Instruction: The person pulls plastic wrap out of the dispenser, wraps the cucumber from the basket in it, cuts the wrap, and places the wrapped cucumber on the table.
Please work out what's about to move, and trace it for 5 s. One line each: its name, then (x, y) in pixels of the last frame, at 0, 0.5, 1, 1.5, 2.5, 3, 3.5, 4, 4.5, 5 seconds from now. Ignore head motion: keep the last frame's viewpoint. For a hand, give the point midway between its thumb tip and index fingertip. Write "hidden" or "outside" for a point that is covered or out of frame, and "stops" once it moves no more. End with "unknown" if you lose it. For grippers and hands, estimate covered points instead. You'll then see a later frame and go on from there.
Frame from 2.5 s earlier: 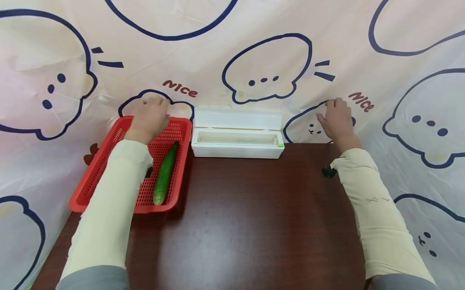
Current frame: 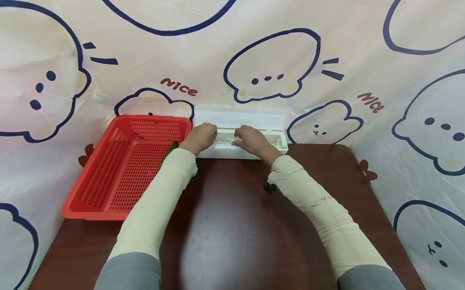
clear plastic wrap: (230, 139) (233, 138) (236, 138) (238, 137) (241, 136) (242, 136) (241, 136) (240, 136) (240, 134) (241, 132)
left hand: (211, 136) (210, 137) (207, 134) (205, 133) (204, 137) (204, 136) (203, 138) (203, 136) (200, 131) (199, 126)
right hand: (229, 141) (238, 140) (250, 141) (265, 142) (271, 136) (271, 138) (268, 141) (269, 138) (272, 133) (276, 129)

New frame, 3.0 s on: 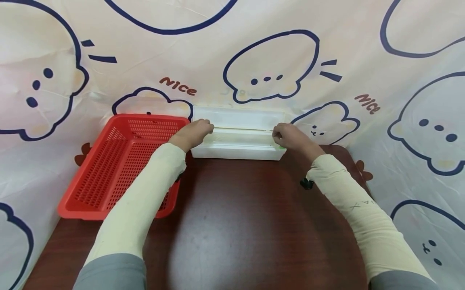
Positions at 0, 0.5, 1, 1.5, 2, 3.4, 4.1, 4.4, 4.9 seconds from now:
clear plastic wrap: (241, 136) (241, 136) (239, 136) (239, 134) (241, 132) (243, 127) (242, 129) (243, 136) (243, 161)
left hand: (203, 136) (202, 138) (202, 136) (200, 131) (198, 126) (196, 119) (193, 120) (192, 131) (194, 181)
right hand: (270, 138) (267, 141) (268, 138) (271, 133) (275, 129) (285, 123) (290, 127) (294, 134) (296, 177)

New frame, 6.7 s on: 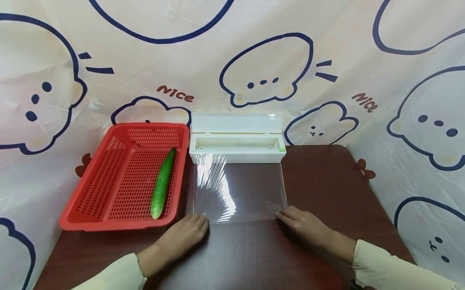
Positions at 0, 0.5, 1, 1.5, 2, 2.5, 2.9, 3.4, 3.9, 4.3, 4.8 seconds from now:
left hand: (198, 223) (198, 222) (201, 221) (201, 223) (199, 223) (196, 226) (192, 201) (153, 182) (160, 181) (158, 188) (155, 184)

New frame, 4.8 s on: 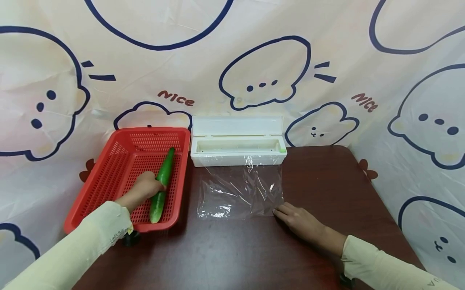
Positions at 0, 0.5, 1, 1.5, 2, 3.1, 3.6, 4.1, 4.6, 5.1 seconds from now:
green cucumber: (163, 184) (160, 170) (177, 160) (214, 161) (243, 171) (248, 196) (247, 198) (246, 200) (245, 198) (245, 196)
left hand: (157, 188) (155, 170) (171, 160) (206, 163) (235, 173) (237, 199) (235, 201) (236, 201) (242, 198) (239, 205)
right hand: (273, 213) (273, 213) (273, 213) (273, 213) (274, 213) (273, 211) (273, 211) (272, 210) (272, 206) (272, 203)

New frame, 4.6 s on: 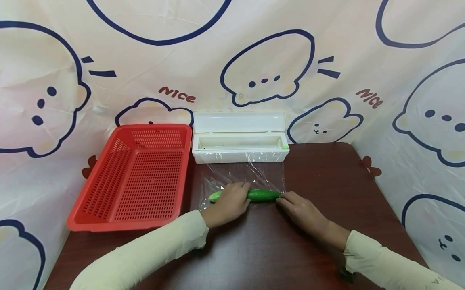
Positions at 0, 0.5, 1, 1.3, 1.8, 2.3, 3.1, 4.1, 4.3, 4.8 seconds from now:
left hand: (244, 196) (240, 202) (235, 196) (233, 193) (225, 198) (210, 199) (212, 189) (217, 189) (218, 188) (222, 190)
right hand: (274, 204) (274, 201) (273, 196) (272, 194) (271, 193) (272, 192) (273, 189) (271, 187) (270, 189) (269, 191)

